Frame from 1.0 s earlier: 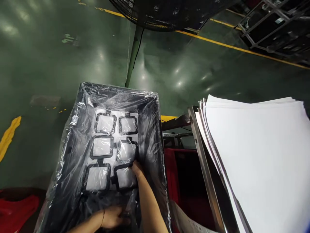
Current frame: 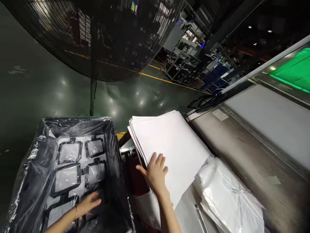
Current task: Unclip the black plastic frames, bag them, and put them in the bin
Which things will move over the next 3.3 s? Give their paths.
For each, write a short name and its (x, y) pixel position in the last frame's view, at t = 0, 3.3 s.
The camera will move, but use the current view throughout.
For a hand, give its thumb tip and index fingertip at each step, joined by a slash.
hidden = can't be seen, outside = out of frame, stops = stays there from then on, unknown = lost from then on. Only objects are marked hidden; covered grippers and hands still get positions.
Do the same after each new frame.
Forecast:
right hand: (143, 165)/(158, 154) outside

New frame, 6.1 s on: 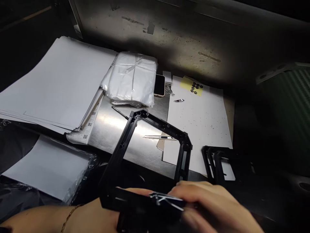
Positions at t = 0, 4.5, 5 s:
black plastic frame: (148, 165) (135, 145) (135, 146)
left hand: outside/(162, 217) (138, 192)/(143, 167) (139, 190)/(142, 166)

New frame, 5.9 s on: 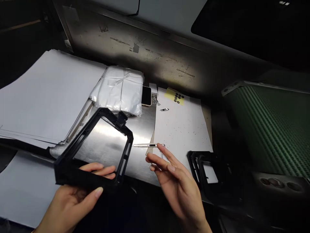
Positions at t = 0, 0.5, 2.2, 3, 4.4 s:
black plastic frame: (96, 150) (95, 159) (127, 140) (130, 160) outside
metal nail clipper: (169, 148) (164, 155) stops
clear plastic bag: hidden hidden (139, 116) (139, 132) outside
left hand: (102, 182)/(101, 167) (102, 190)/(105, 175) (125, 130)/(129, 131) (122, 139)/(122, 141) outside
right hand: (169, 159)/(160, 143) (165, 189)/(163, 154) (138, 135)/(139, 144) (156, 129)/(155, 130) outside

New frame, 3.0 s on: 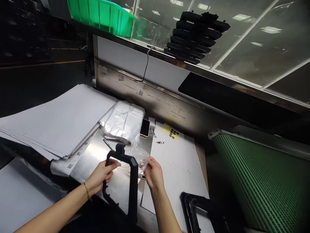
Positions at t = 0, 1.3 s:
black plastic frame: (121, 184) outside
clear plastic bag: (133, 159) outside
left hand: (118, 162)/(118, 164) outside
right hand: (148, 158)/(147, 159) outside

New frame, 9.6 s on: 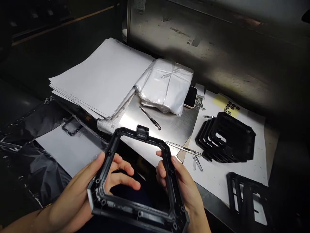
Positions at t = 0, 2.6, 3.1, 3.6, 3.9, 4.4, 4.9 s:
metal nail clipper: (197, 163) hidden hidden (210, 160) (190, 161) (199, 160) (199, 160)
black plastic frame: (138, 178) hidden (129, 166) (131, 160) (131, 154) (135, 147) hidden
clear plastic bag: hidden hidden hidden hidden hidden (172, 74) (167, 81)

